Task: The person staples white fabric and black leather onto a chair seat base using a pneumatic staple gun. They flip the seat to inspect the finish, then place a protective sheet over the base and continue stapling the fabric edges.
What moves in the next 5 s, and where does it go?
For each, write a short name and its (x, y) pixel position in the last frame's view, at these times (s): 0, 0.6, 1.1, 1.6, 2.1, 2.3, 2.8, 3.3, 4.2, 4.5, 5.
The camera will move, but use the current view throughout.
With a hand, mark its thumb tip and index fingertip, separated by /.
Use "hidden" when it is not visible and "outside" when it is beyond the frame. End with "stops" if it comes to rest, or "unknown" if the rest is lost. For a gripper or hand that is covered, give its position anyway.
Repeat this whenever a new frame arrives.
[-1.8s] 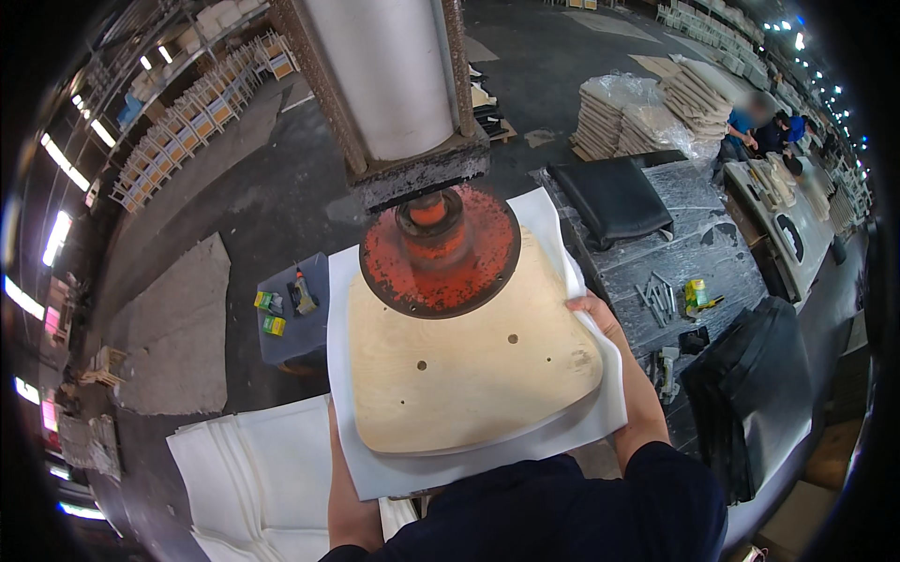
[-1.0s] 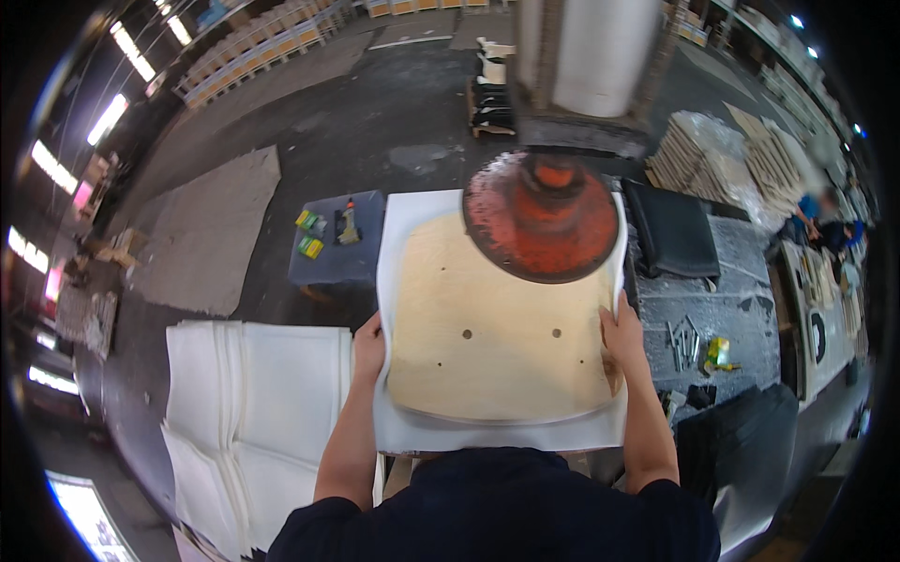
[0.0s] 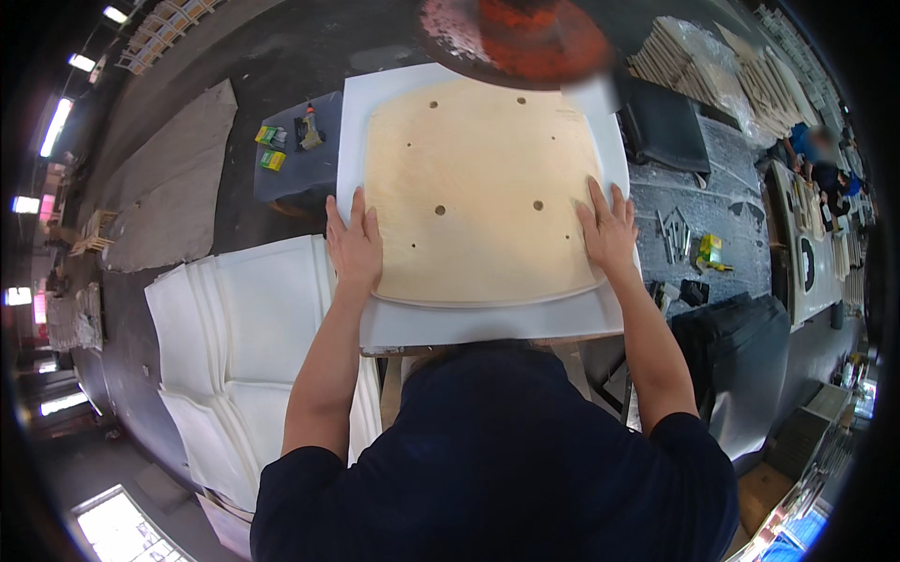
left hand: (372, 210)/(358, 186) (419, 256)/(411, 224) (463, 303)/(463, 292) (352, 151)/(333, 145) (379, 154)/(342, 152) (377, 158)/(343, 157) (372, 164)/(344, 158) (369, 165)/(341, 160) (384, 169)/(378, 152) (385, 171)/(379, 153) (392, 171)/(383, 157)
right hand: (577, 206)/(591, 178) (569, 199)/(585, 171) (574, 206)/(587, 177) (578, 141)/(596, 127) (570, 144)/(581, 130) (569, 143)/(576, 129) (569, 142)/(576, 126) (566, 140)/(571, 125) (579, 144)/(579, 128) stops

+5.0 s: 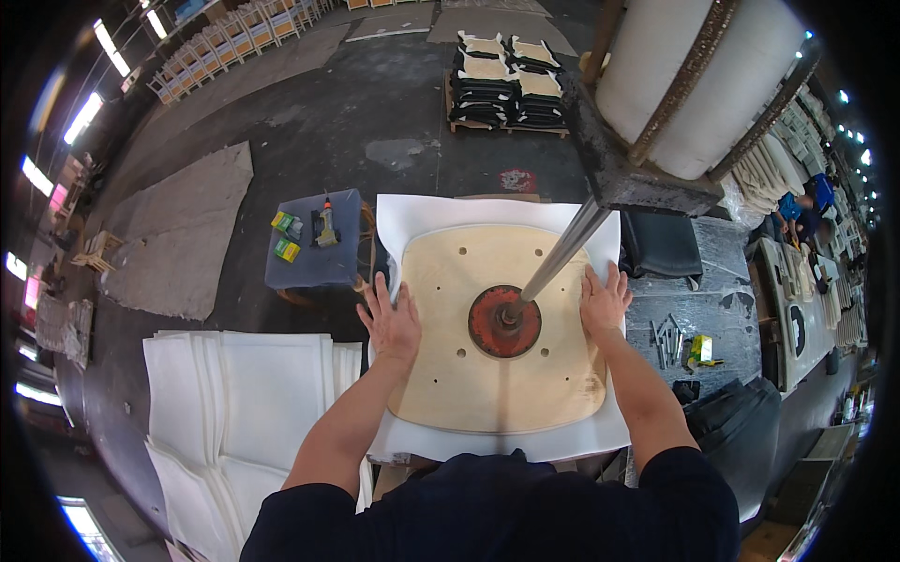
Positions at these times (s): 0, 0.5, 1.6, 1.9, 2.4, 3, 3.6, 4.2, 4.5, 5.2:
left hand: (412, 299)/(403, 283) (450, 352)/(441, 318) (456, 376)/(441, 340) (450, 311)/(443, 287) (456, 292)/(447, 267) (445, 438)/(460, 457) (448, 415)/(462, 438) (408, 404)/(421, 420) (407, 404)/(416, 413) (532, 434)/(528, 424)
right hand: (585, 280)/(588, 265) (557, 323)/(562, 296) (536, 366)/(551, 329) (542, 294)/(543, 277) (544, 274)/(548, 256) (566, 424)/(553, 440) (550, 404)/(540, 428) (592, 403)/(576, 413) (590, 403)/(581, 406) (648, 422)/(654, 423)

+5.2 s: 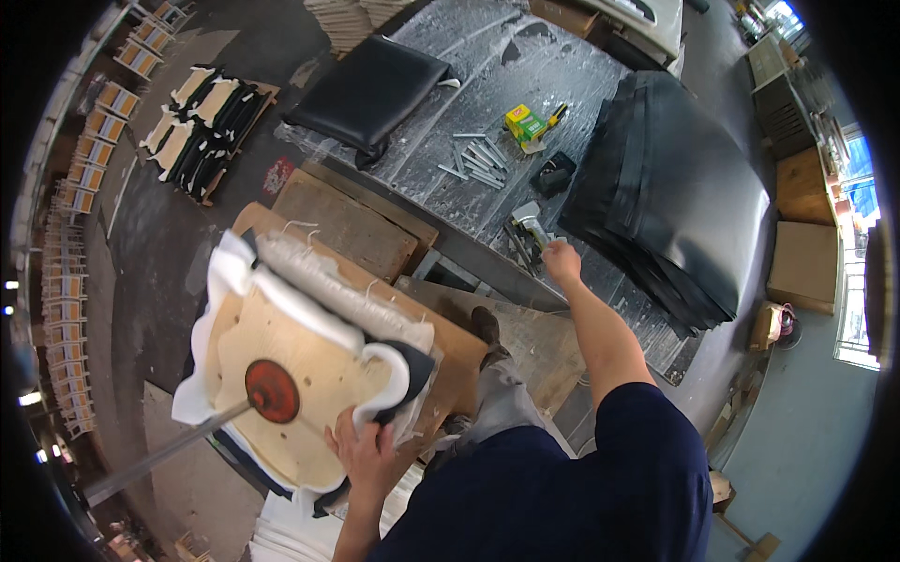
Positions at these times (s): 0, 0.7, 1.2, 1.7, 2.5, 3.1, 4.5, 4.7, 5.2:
pneumatic staple gun: (529, 235) (527, 247) (482, 393) (498, 360) (431, 253) (424, 267) (463, 361) (484, 361) (516, 336)
strip of staples: (453, 173) (453, 173) (453, 173) (453, 173) (453, 169) (474, 189) hidden hidden hidden
left hand: (391, 430)/(377, 428) (380, 431)/(374, 426) (435, 407)/(476, 403) (480, 395)/(504, 373) (445, 281)/(441, 268) (430, 291)/(429, 278) (512, 401)/(498, 345) (525, 419)/(514, 368) (500, 405)/(509, 371)
right hand: (538, 251)/(549, 241) (513, 243)/(520, 228) (498, 364)/(479, 368) (512, 287)/(480, 307) (459, 183)/(464, 182) (492, 205)/(495, 199) (488, 319)/(481, 308) (492, 324)/(486, 342) (509, 272)/(482, 304)

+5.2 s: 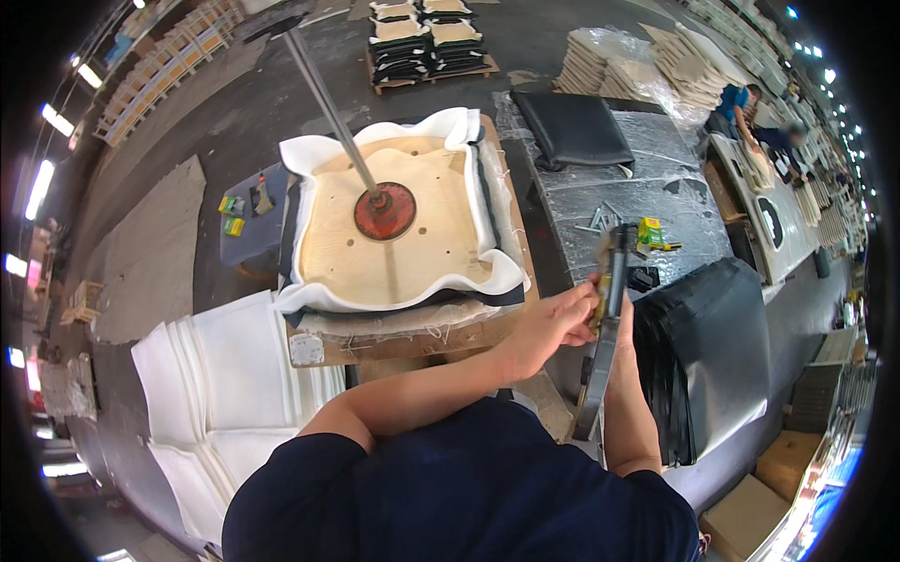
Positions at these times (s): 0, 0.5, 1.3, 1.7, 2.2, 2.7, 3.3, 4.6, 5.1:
plywood seat board: (387, 222) (387, 222) (389, 225) (393, 221) (397, 223) (403, 225) (405, 227) (391, 219) (396, 223)
white foam sheet: (390, 222) (390, 222) (392, 225) (394, 222) (399, 225) (406, 227) (409, 228) (392, 223) (397, 227)
black leather cover sheet: (392, 230) (392, 230) (396, 234) (400, 230) (402, 232) (407, 233) (410, 235) (394, 230) (400, 235)
pneumatic staple gun: (607, 302) (577, 297) (600, 357) (512, 336) (507, 319) (494, 291) (488, 280) (494, 258) (478, 286)
left hand: (594, 313)/(602, 308) (580, 330)/(565, 293) (417, 321)/(415, 302) (441, 311)/(450, 292) (460, 297)/(452, 291) (461, 281)/(455, 283) (459, 279)/(455, 282) (393, 333)/(389, 322) (408, 312)/(401, 312)
right hand: (625, 270)/(593, 278) (596, 287)/(570, 297) (589, 354)/(599, 344) (493, 334)/(506, 316) (486, 319)/(501, 294) (476, 288)/(487, 290) (469, 278)/(486, 284) (469, 261)/(490, 264) (455, 294)/(468, 278)

